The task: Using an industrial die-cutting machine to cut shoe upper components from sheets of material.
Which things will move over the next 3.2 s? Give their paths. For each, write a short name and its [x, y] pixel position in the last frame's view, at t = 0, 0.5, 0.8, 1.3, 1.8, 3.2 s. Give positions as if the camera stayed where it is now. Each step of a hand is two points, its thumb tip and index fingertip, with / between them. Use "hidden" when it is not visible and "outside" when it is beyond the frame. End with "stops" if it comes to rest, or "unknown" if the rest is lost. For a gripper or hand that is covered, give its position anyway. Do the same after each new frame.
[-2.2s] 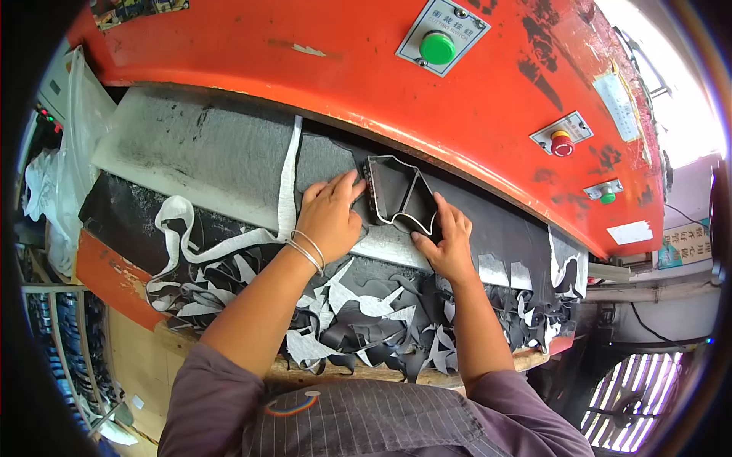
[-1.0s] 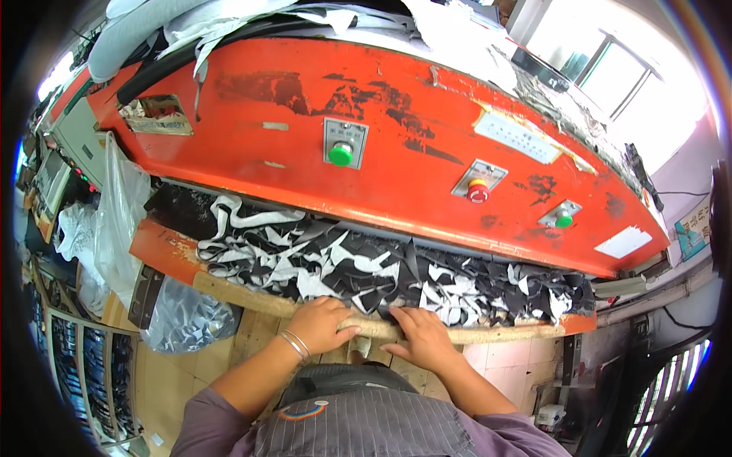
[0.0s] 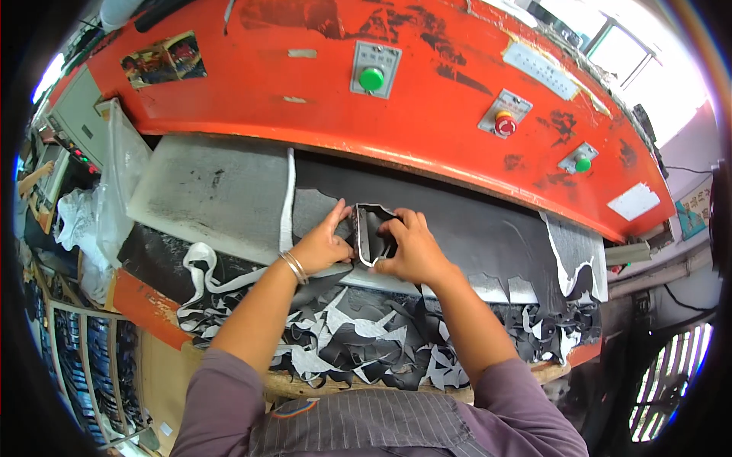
metal cutting die: [375, 234] [442, 236] [434, 233] [440, 221] [484, 281] [448, 221]
cut leather piece with white backing: hidden [357, 347] [352, 332] stops
left hand: [348, 248]/[339, 201] [367, 321]/[365, 296] [408, 285]/[406, 266] [412, 282]/[412, 262] [407, 208]/[397, 215] [393, 224]/[394, 183]
right hand: [373, 273]/[380, 227] [442, 266]/[445, 227] [445, 266]/[462, 221] [450, 264]/[466, 225] [645, 239]/[657, 228] [426, 259]/[441, 221]

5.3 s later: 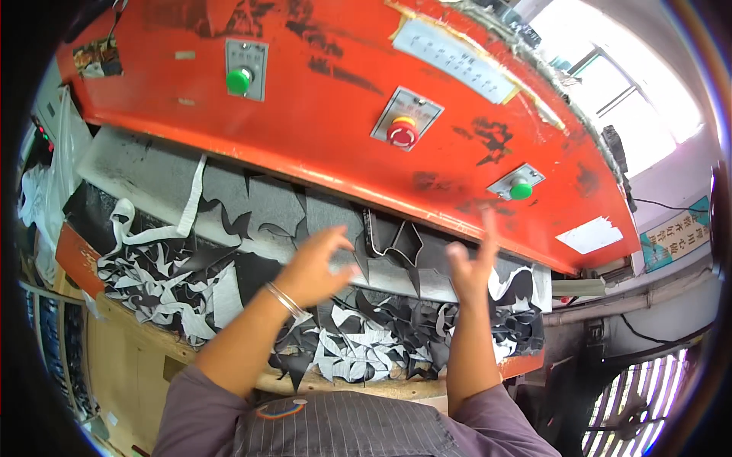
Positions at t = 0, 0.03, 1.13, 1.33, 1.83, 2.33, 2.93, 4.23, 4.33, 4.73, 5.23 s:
metal cutting die: [392, 238] [392, 238] [392, 238] [392, 238] [388, 242] [437, 229] [438, 236] hidden hidden hidden [446, 234]
sliding cutting table with wooden handle: [309, 291] [309, 291] [325, 277] [329, 275] [332, 291] [332, 291] [332, 291] [332, 291] [332, 291] [340, 287] [352, 297]
cut leather piece with white backing: hidden hidden hidden hidden [395, 214] [394, 227] [378, 246] [266, 286] stops
left hand: [353, 277]/[348, 255] [342, 254]/[336, 239] [313, 385]/[306, 378] [305, 367]/[308, 359] [369, 235]/[379, 192] [387, 228]/[385, 204] [357, 255]/[348, 245] [215, 198]/[197, 223] [279, 308]/[264, 316] [358, 387]/[350, 381] [383, 316]/[380, 298]
right hand: [441, 255]/[472, 219] [473, 243]/[506, 213] [348, 394]/[349, 377] [364, 345]/[369, 315] [392, 277]/[400, 245] [436, 258]/[445, 229] [444, 269]/[465, 238] [528, 265]/[555, 258] [431, 341]/[447, 322] [387, 388]/[387, 377] [436, 279]/[452, 239]

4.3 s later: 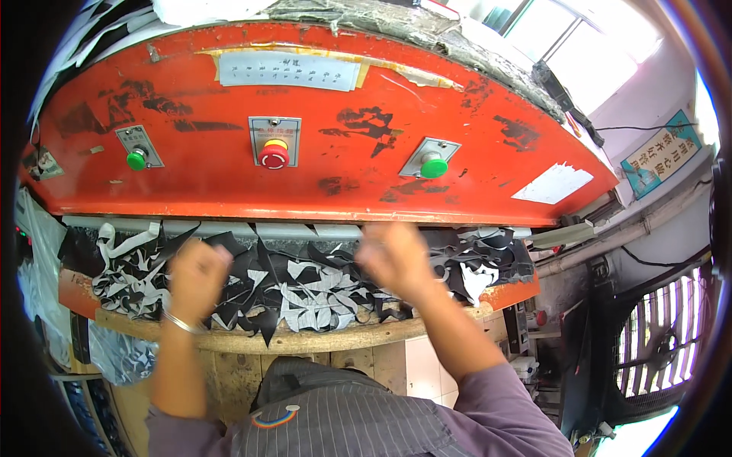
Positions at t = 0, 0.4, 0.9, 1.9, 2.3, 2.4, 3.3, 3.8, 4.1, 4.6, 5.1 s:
metal cutting die: hidden hidden [372, 175] [401, 167] [406, 163] [405, 169] [405, 170] [402, 174] [399, 175] hidden hidden
sliding cutting table with wooden handle: [303, 274] [311, 265] [326, 272] [326, 272] [326, 272] [326, 272] [326, 272] [326, 272] [326, 272] [326, 272] [315, 262]
cut leather piece with white backing: hidden hidden hidden [364, 198] [348, 211] [344, 215] [299, 253] stops
left hand: [219, 259]/[210, 271] [323, 338]/[314, 334] [324, 260]/[320, 246] [365, 192]/[348, 192] [293, 241]/[276, 218] [305, 224]/[286, 204] [391, 203]/[390, 190] [388, 203]/[388, 192] [377, 201]/[376, 187] [148, 163]/[128, 135] [358, 339]/[355, 336]
right hand: [362, 265]/[368, 240] [360, 339]/[355, 327] [375, 219]/[378, 178] [403, 190]/[407, 160] [408, 161]/[401, 138] [398, 164]/[384, 158] [422, 194]/[427, 166] [421, 201]/[420, 168] [424, 200]/[427, 165] [415, 142]/[438, 133] [385, 345]/[385, 327]

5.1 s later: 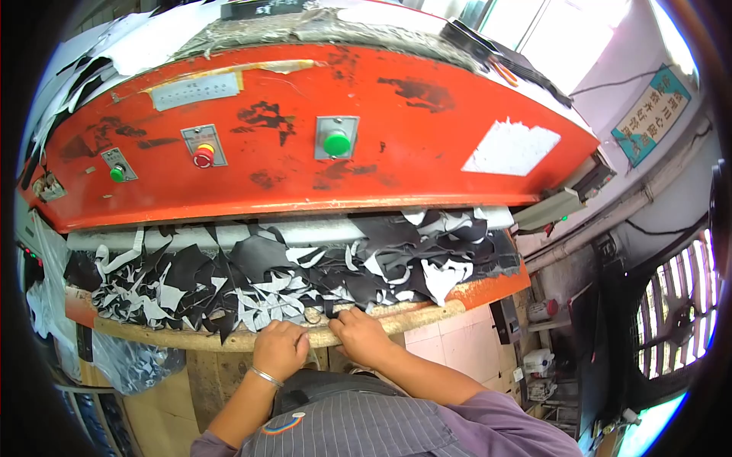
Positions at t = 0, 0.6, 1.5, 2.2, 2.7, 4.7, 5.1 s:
metal cutting die: hidden [358, 166] [371, 299] stops
sliding cutting table with wooden handle: [297, 274] [268, 290] stops
cut leather piece with white backing: [258, 256] [258, 256] [258, 256] [202, 275] [137, 265] hidden hidden
cut leather piece with white backing: hidden hidden hidden [472, 189] [210, 262] hidden hidden
left hand: [304, 338]/[303, 335] [284, 262]/[285, 260] [332, 260]/[328, 239] [204, 282]/[193, 279] [134, 276]/[133, 264] unknown
right hand: [340, 348]/[337, 329] [343, 201]/[358, 174] [392, 282]/[379, 252] [469, 189]/[459, 189] [221, 275]/[219, 267] [280, 169]/[280, 153] [410, 159]/[414, 147]

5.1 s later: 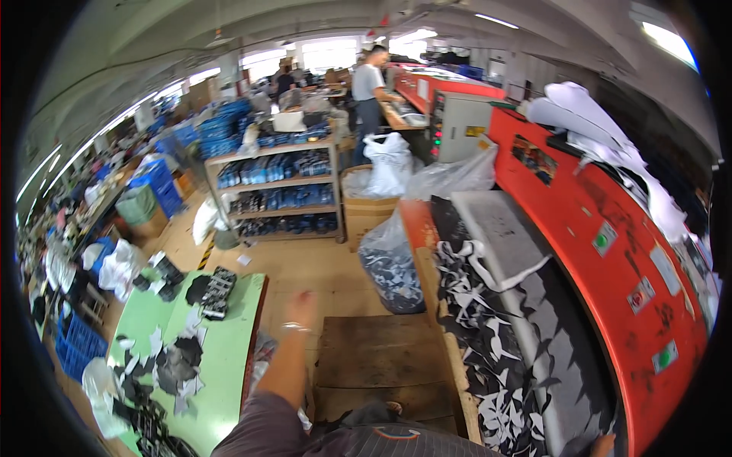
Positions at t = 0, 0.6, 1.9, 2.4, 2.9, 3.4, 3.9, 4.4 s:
metal cutting die: [525, 448] [525, 448] [518, 443] [559, 392] [543, 276] [543, 261] [545, 280] [540, 277]
large black leather sheet: hidden [565, 348] [574, 324] [572, 291] stops
left hand: [332, 301]/[328, 295] [496, 341]/[494, 332] [541, 266]/[534, 263] [533, 310]/[548, 303] [495, 277]/[502, 271] [509, 263]/[512, 260] [513, 248]/[517, 244] [517, 271]/[523, 266]
right hand: [607, 430]/[616, 428] [564, 456]/[574, 449] [525, 448]/[530, 451] [563, 396]/[560, 403] [551, 288]/[549, 296] [549, 266]/[551, 261] [553, 287]/[555, 293] [529, 294]/[553, 291]

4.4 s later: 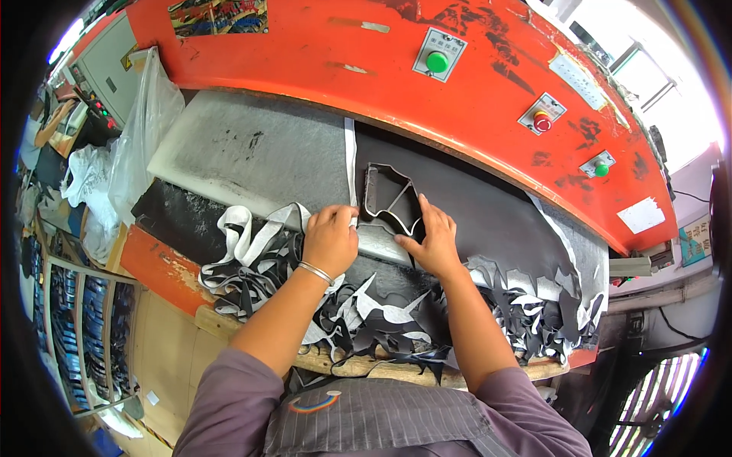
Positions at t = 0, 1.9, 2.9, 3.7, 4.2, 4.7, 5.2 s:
metal cutting die: [391, 200] hidden [436, 184] [458, 199] [455, 204] stops
sliding cutting table with wooden handle: [366, 268] [393, 240] [409, 255] stops
cut leather piece with white backing: hidden hidden hidden [390, 225] [376, 214] [281, 240] [300, 259]
left hand: [351, 228]/[353, 213] [434, 347]/[420, 341] [416, 251]/[410, 223] [383, 216]/[370, 196] [360, 200]/[352, 194] [252, 242]/[244, 236] [415, 235]/[419, 223]
right hand: [399, 238]/[424, 196] [468, 357]/[477, 337] [442, 219]/[447, 190] [455, 228]/[462, 201] [458, 267]/[477, 253] [490, 331]/[497, 307] [462, 248]/[472, 215]

